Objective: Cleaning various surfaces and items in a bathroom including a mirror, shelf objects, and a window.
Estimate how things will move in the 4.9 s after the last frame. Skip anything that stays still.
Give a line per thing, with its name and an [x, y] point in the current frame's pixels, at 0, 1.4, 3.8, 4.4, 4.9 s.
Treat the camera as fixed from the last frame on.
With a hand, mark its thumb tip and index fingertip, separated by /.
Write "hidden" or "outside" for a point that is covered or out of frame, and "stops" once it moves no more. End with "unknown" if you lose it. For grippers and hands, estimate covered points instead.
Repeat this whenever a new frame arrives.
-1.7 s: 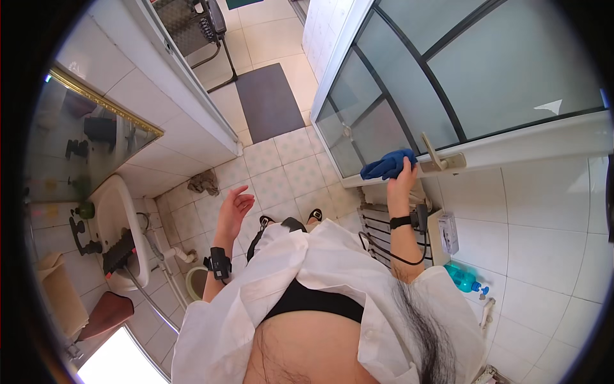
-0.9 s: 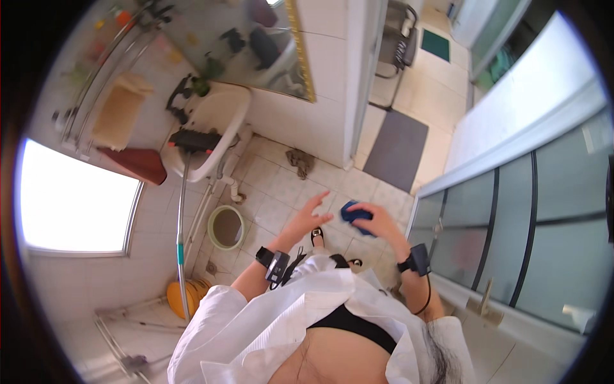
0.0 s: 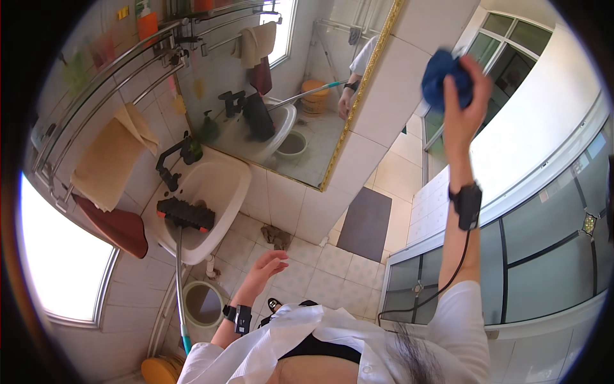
blue cleaning cloth: [445, 81] [396, 114] [360, 169] [236, 152] [163, 76]
left hand: [278, 260]/[284, 254] [254, 259]/[260, 256] [89, 347]/[62, 318] [156, 282]/[161, 278] [155, 259]/[157, 256]
right hand: [450, 77]/[463, 61] [390, 134]/[391, 109] [364, 180]/[355, 172] [245, 142]/[233, 135] [165, 85]/[155, 77]

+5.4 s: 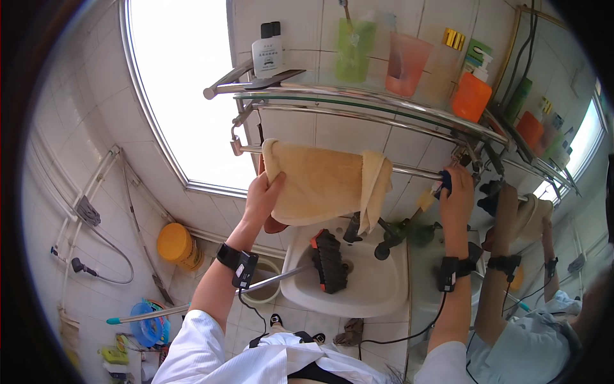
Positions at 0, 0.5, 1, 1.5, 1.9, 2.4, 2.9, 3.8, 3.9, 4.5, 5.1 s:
blue cleaning cloth: [445, 181] [389, 173] [365, 304] [361, 273] [359, 268] [374, 273] [376, 282] [367, 284] [367, 283] [366, 279] [376, 288]
left hand: [284, 176]/[283, 177] [242, 170]/[247, 166] [321, 243]/[324, 239] [359, 247]/[364, 241] [357, 246]/[360, 244] [363, 256]/[371, 262] [370, 270]/[373, 269] [365, 268]/[366, 267] [366, 268]/[367, 267] [371, 273]/[375, 274] [374, 274]/[375, 271]
right hand: [447, 188]/[448, 170] [397, 184]/[394, 162] [376, 300]/[378, 297] [376, 267]/[375, 266] [373, 261]/[372, 259] [361, 269]/[364, 267] [390, 273]/[384, 275] [379, 276]/[375, 273] [382, 278]/[377, 275] [363, 272]/[366, 272] [384, 278]/[378, 279]

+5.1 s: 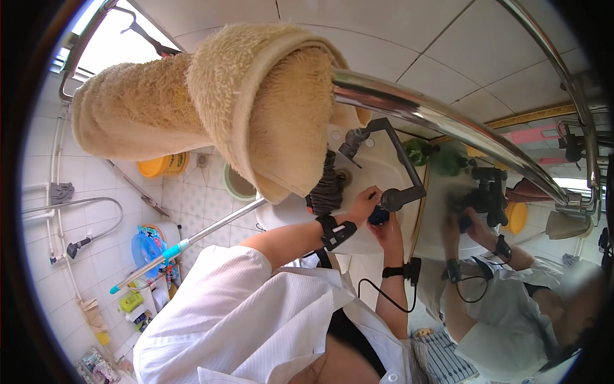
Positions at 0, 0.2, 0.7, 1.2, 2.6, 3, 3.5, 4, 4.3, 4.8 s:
blue cleaning cloth: [378, 215] [372, 210] [374, 213] [372, 208] [408, 161] [410, 163] [414, 160] [415, 160] [415, 161] [381, 185]
left hand: [378, 196]/[381, 191] [374, 192]/[378, 193] [384, 192]/[383, 195] [373, 184]/[377, 185] [405, 142]/[410, 151] [407, 145]/[412, 153] [413, 147]/[416, 144] [414, 150]/[416, 144] [414, 155]/[419, 145] [391, 182]/[400, 175]
right hand: [391, 206]/[383, 202] [375, 211]/[381, 203] [384, 195]/[383, 193] [381, 207]/[383, 200] [435, 144]/[431, 141] [433, 146]/[430, 145] [434, 144]/[433, 141] [434, 145]/[431, 143] [435, 143]/[432, 140] [426, 173]/[432, 164]

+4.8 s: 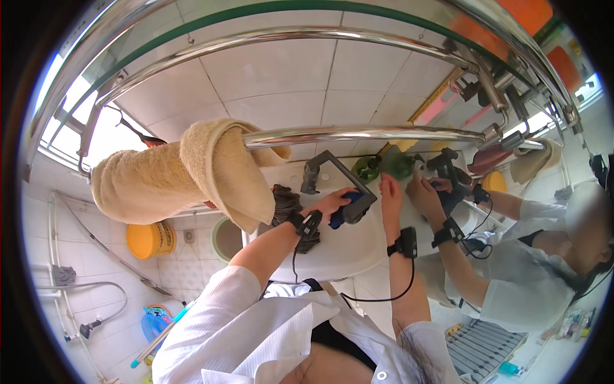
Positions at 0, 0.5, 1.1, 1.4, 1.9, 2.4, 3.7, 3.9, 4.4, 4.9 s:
blue cleaning cloth: [345, 208] [342, 227] [330, 224] [338, 230] [343, 230] [327, 227] [340, 224] [324, 232] [331, 228] [339, 230]
left hand: [353, 202]/[359, 194] [336, 217]/[341, 224] [334, 214]/[342, 217] [329, 219]/[338, 220] [332, 214]/[336, 212] [331, 216]/[340, 219] [328, 213]/[332, 212] [321, 224]/[329, 220] [329, 217]/[335, 218] [334, 223]/[340, 222]
right hand: [381, 183]/[383, 174] [361, 217]/[359, 215] [334, 217]/[337, 218] [350, 214]/[347, 217] [357, 221]/[354, 220] [324, 223]/[328, 220] [344, 223]/[346, 220] [312, 229]/[318, 229] [341, 213]/[340, 215] [354, 214]/[352, 215]

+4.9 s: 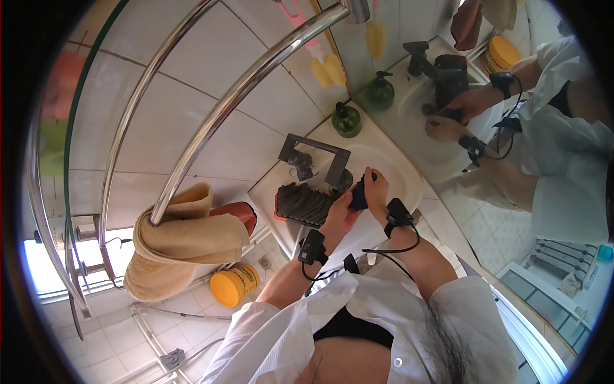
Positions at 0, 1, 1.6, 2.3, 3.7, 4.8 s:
blue cleaning cloth: [360, 194] [348, 192] [353, 192] [347, 197] [354, 179] [346, 186]
left hand: [350, 191]/[358, 186] [341, 186]/[348, 182] [331, 178]/[336, 172] [340, 188]/[347, 184] [301, 172]/[322, 173] [309, 173]/[321, 169]
right hand: [364, 172]/[365, 172] [340, 189]/[345, 189] [367, 178]/[364, 180] [344, 191]/[347, 191] [351, 183]/[352, 172] [345, 182]/[348, 170]

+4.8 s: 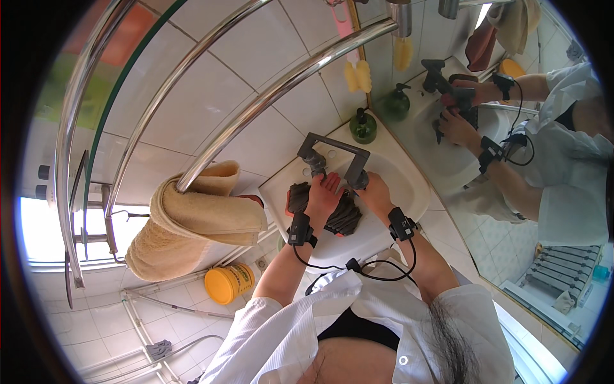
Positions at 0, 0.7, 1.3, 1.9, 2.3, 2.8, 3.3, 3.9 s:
blue cleaning cloth: [357, 189] [360, 190] [372, 196] [365, 198] [358, 200] [370, 200] [354, 204] [366, 203]
left hand: [322, 174]/[333, 172] [338, 181]/[352, 184] [367, 191]/[371, 188] [360, 185]/[368, 185] [357, 184]/[360, 184] [359, 184]/[359, 183] [350, 184]/[358, 184] [365, 182]/[364, 181]
right hand: [356, 185]/[360, 174] [357, 186]/[363, 178] [372, 179]/[378, 180] [362, 200]/[363, 190] [356, 194]/[358, 188] [375, 185]/[373, 186] [353, 204]/[357, 194] [371, 178]/[367, 183]

